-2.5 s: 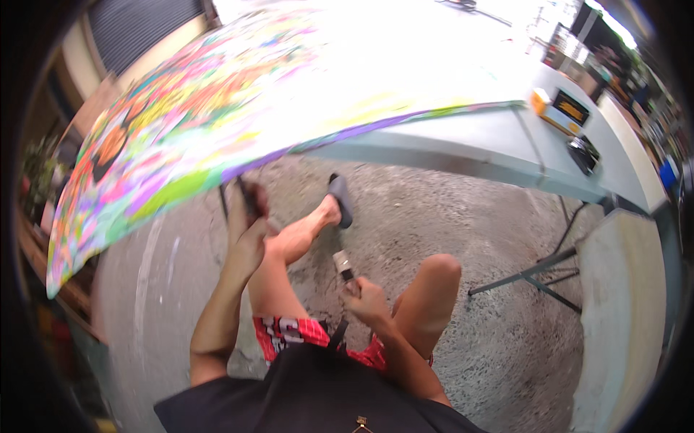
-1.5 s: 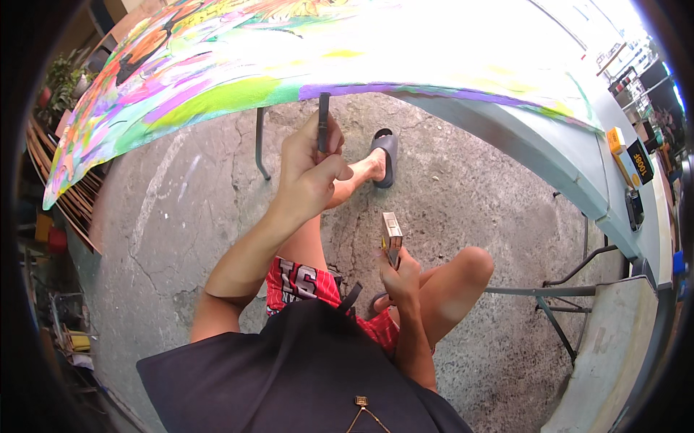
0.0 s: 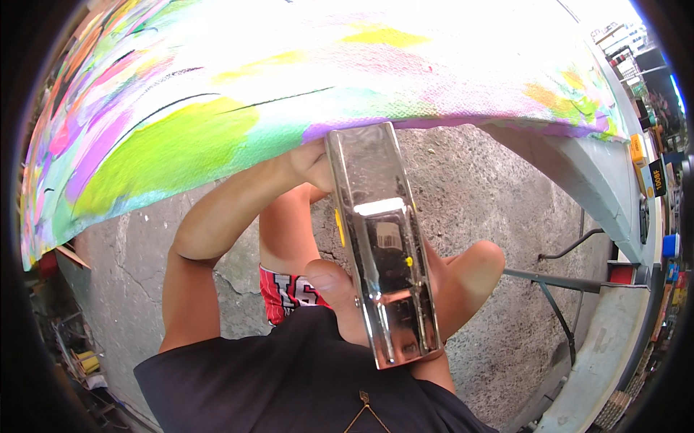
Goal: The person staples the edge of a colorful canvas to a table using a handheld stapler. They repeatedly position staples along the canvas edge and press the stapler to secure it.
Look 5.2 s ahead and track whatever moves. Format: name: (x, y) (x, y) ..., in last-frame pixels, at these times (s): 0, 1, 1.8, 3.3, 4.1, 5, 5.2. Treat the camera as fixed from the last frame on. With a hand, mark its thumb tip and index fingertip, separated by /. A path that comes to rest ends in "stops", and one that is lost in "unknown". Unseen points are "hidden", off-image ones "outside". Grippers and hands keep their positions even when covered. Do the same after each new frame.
chrome staple gun with yellow grip: (382, 244) (386, 238) (382, 240) (412, 248) (372, 243) (372, 238) (354, 251)
dark metal canvas pliers: hidden (321, 134) (313, 129) (316, 132) (321, 148) (286, 119) (263, 114)
left hand: (369, 173)/(387, 145) (340, 186)/(337, 141) (331, 193)/(326, 145) (357, 150)/(344, 134) (349, 154)/(381, 127) (318, 162)/(298, 130) (302, 158)/(279, 130)
right hand: (334, 263)/(354, 233) (367, 254)/(375, 254) (366, 255)/(372, 255) (354, 285)/(385, 255) (305, 285)/(332, 236) (361, 259)/(374, 253) (343, 263)/(358, 262)

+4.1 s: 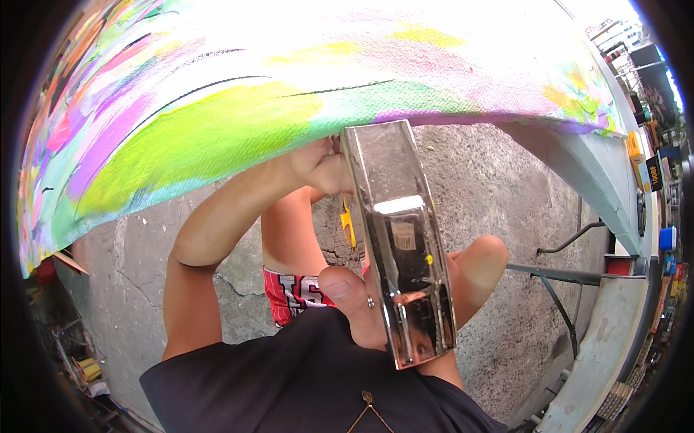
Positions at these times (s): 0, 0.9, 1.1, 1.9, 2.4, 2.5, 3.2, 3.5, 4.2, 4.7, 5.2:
chrome staple gun with yellow grip: (397, 240) (380, 237) (361, 250) (405, 262) (423, 243) (431, 224) (419, 207) (421, 208) (406, 212) (403, 217) (434, 221)
dark metal canvas pliers: (336, 145) (305, 114) (282, 108) (275, 115) (324, 131) (345, 130) (359, 146) (319, 158) (76, 260) (60, 216) (73, 202)
large colorful painted canvas: (314, 32) (314, 32) (314, 32) (314, 32) (314, 32) (314, 32) (314, 32) (314, 32) (314, 32) outside outside
left hand: (365, 152)/(396, 125) (336, 159)/(317, 126) (320, 154)/(297, 125) (330, 155)/(301, 125) (368, 176)/(338, 140) (382, 178)/(355, 145) (383, 213)/(371, 148) (352, 219)/(344, 141) (48, 257)/(62, 246) (46, 207)/(37, 161) (49, 196)/(44, 156)
right hand: (328, 285)/(357, 234) (369, 258)/(381, 252) (350, 262)/(364, 261) (406, 250)/(397, 250) (408, 246)/(413, 236) (420, 227)/(423, 221) (431, 230)/(436, 211) (433, 229)/(439, 210) (427, 229)/(429, 222) (422, 230)/(423, 224) (440, 252)/(441, 219)

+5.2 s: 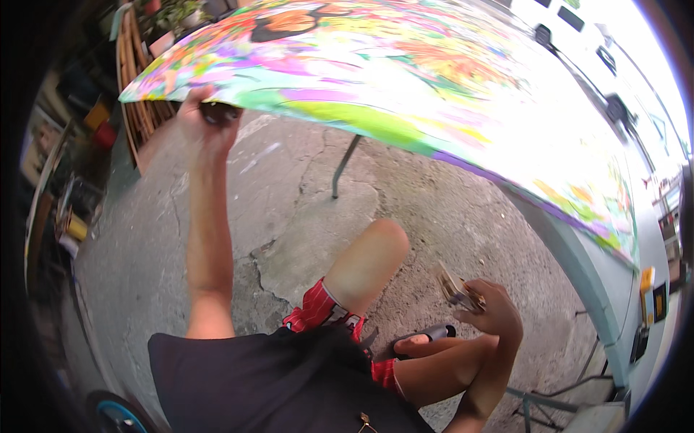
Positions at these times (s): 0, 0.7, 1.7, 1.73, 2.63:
chrome staple gun with yellow grip: (460, 292) (517, 277) (469, 281) (462, 281) (427, 289)
dark metal canvas pliers: (218, 111) (202, 111) (286, 191) (310, 199) (449, 183)
large colorful painted canvas: (418, 65) (419, 68) (430, 75) stops
left hand: (209, 89)/(215, 63) (193, 88)/(197, 73) (301, 225)/(293, 194) (315, 233)/(311, 200) (449, 230)/(453, 190)
right hand: (454, 317)/(465, 293) (540, 325)/(557, 209) (448, 315)/(457, 277) (443, 312)/(452, 279) (418, 306)/(431, 292)

